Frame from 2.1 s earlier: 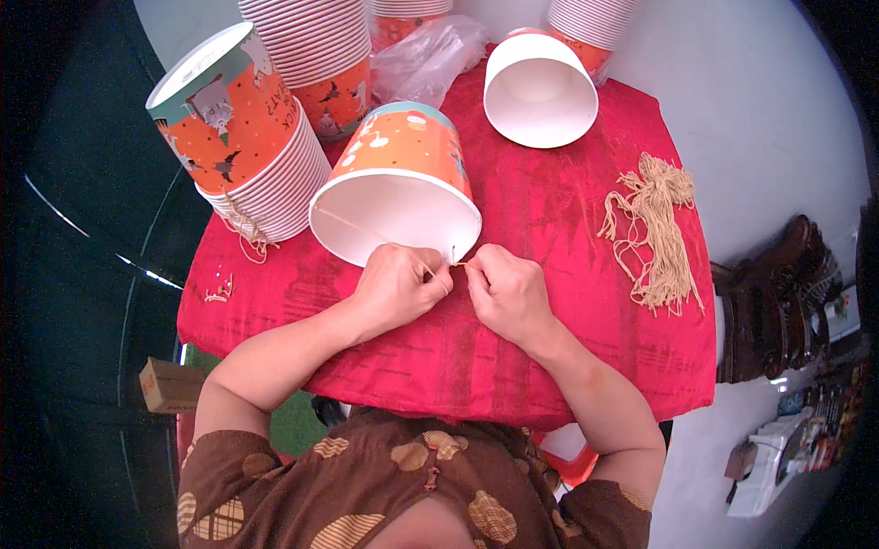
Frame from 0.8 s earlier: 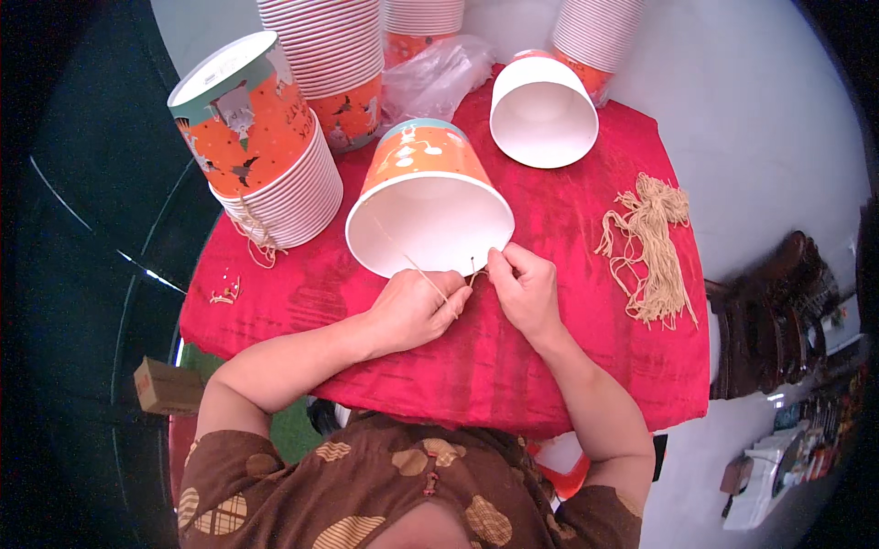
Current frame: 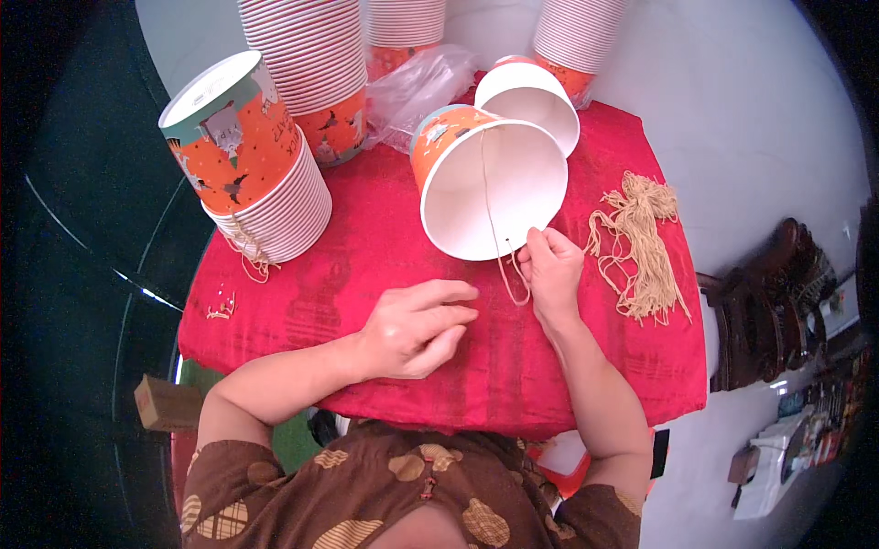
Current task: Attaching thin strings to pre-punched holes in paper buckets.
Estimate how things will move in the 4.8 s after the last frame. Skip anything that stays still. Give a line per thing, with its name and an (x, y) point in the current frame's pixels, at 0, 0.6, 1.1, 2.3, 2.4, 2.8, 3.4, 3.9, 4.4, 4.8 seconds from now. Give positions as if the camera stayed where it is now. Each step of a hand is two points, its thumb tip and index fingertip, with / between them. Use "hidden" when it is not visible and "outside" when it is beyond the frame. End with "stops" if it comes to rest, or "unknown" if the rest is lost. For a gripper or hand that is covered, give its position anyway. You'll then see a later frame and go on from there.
orange Halloween paper bucket: (485, 181) (466, 198) (446, 205) (451, 209) (451, 208) (456, 202) (457, 196) (457, 196) (446, 194) (452, 202)
thin tan string: (496, 244) (491, 285) (482, 289) (451, 310) (451, 310) (464, 315) (474, 304) (502, 280) (501, 265) (511, 256)
left hand: (457, 323)/(469, 315) (367, 192)/(429, 216) (385, 204)/(429, 204) (411, 230)/(431, 214) (408, 227)/(429, 216) (390, 203)/(372, 185) (408, 219)/(388, 202) (414, 241)/(384, 229) (397, 229)/(376, 223) (401, 229)/(380, 222)
right hand: (531, 231)/(526, 254) (544, 226)/(543, 233) (551, 223)/(553, 217) (453, 303)/(458, 291) (453, 304)/(456, 293) (472, 291)/(471, 279) (487, 278)/(496, 279) (517, 248)/(527, 257) (514, 244)/(524, 234) (518, 247)/(521, 246)

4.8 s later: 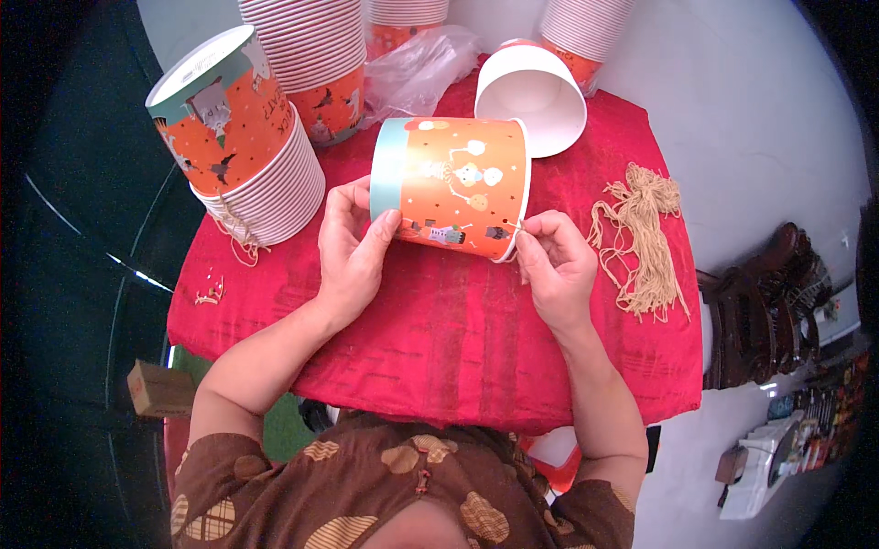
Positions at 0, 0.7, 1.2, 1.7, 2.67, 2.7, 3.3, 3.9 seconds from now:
thin tan string: (511, 244) (506, 249) (486, 240) (524, 183) (527, 190) (527, 190) (523, 196) (513, 207)
left hand: (396, 212)/(374, 205) (393, 214)/(373, 203) (393, 202)/(368, 160) (432, 253)/(426, 246) (430, 267)/(432, 274) (430, 267)/(434, 274) (436, 269)/(434, 273) (440, 268)/(441, 269)
right hand: (519, 235)/(521, 235) (516, 237)/(527, 243) (473, 264)/(483, 264) (461, 273)/(469, 266) (455, 274)/(460, 268) (456, 274)/(460, 268) (454, 279)/(458, 272) (452, 287)/(448, 281)

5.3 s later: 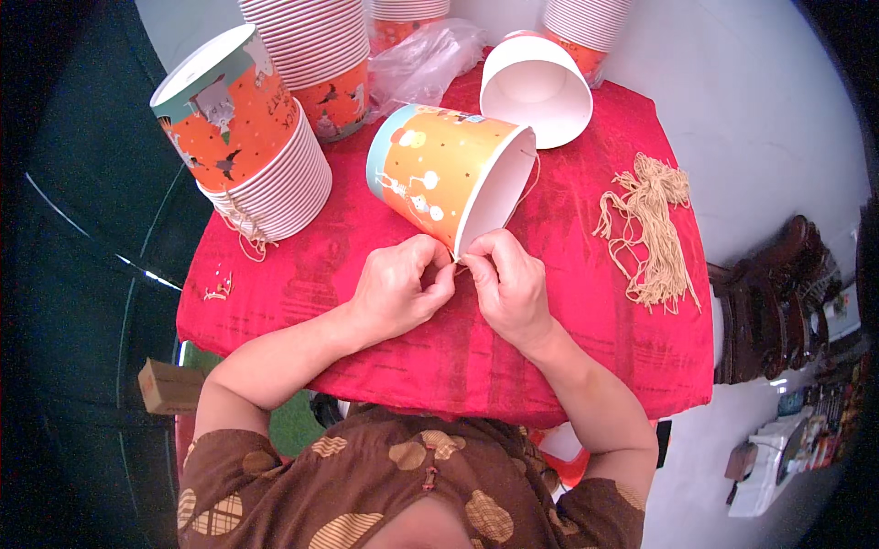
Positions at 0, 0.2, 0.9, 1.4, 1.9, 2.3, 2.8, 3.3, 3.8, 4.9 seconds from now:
orange Halloween paper bucket: (452, 176) (452, 176) (456, 174) (469, 158) (469, 157) (462, 146) (416, 166) (405, 195) (452, 202) (283, 271)
thin tan string: (526, 196) (526, 195) (531, 194) (520, 204) (531, 189) (531, 190) (511, 213) (497, 275) (494, 309) (343, 401)
left hand: (443, 270)/(438, 264) (447, 271)/(439, 265) (445, 266)/(437, 264) (411, 211)/(413, 236) (420, 215)/(421, 239) (358, 167)/(421, 190) (310, 170)/(373, 144) (289, 175)/(364, 150) (339, 161)/(371, 135) (281, 325)/(181, 207)
right hand: (467, 257)/(479, 250) (471, 255)/(480, 249) (476, 246)/(483, 244) (487, 251)/(490, 230) (490, 235)/(489, 230) (478, 244)/(476, 227) (459, 275)/(457, 256) (480, 263)/(481, 235) (516, 226)/(524, 195) (513, 225)/(514, 193)

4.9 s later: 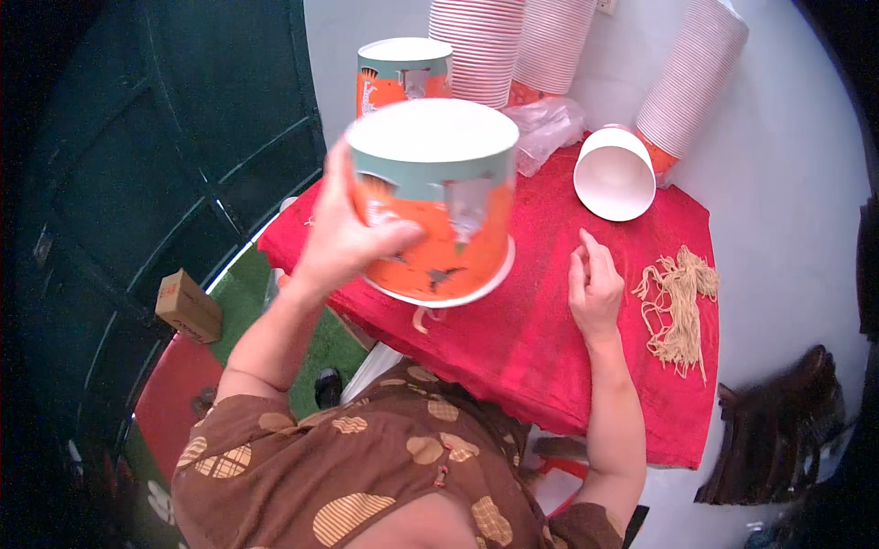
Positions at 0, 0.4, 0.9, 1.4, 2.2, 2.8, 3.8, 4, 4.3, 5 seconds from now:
orange Halloween paper bucket: (433, 203) (253, 87) (284, 57) (321, 42) (383, 44) (394, 52) (402, 80) stops
thin tan string: (424, 317) (285, 154) (307, 119) (340, 107) (370, 114) (374, 122) (386, 146) stops
left hand: (424, 229)/(366, 131) (236, 102)/(202, 85) (253, 77)/(241, 61) (284, 57)/(275, 41) (344, 57)/(345, 21) (366, 58)/(363, 19) (389, 83)/(366, 24) unknown
right hand: (576, 257)/(584, 232) (566, 259)/(562, 249) (549, 269)/(547, 268) (545, 274)/(544, 272) stops

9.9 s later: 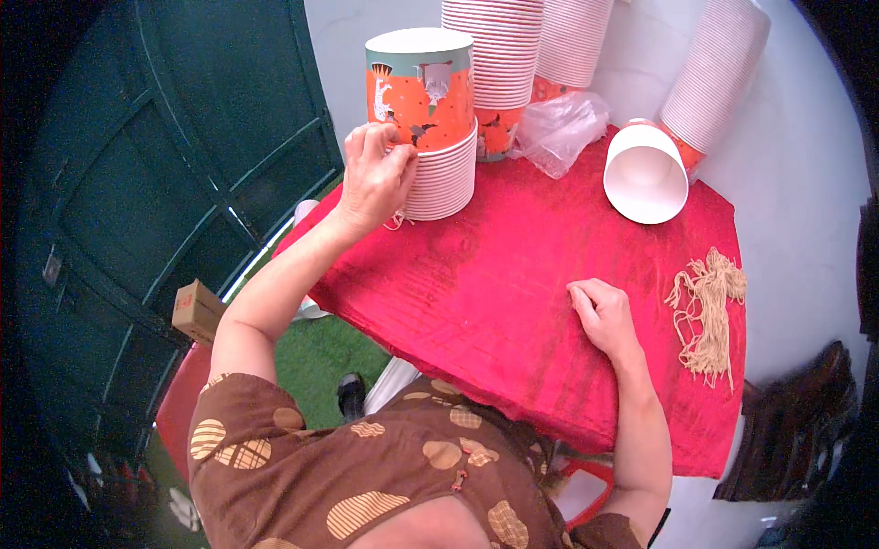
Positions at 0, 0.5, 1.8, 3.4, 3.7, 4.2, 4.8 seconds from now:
left hand: (410, 163)/(409, 151) (410, 161)/(410, 150) (421, 159)/(420, 149) (574, 300)/(579, 296) (567, 294)/(566, 293) (572, 302)/(569, 301) (568, 306)/(567, 303)

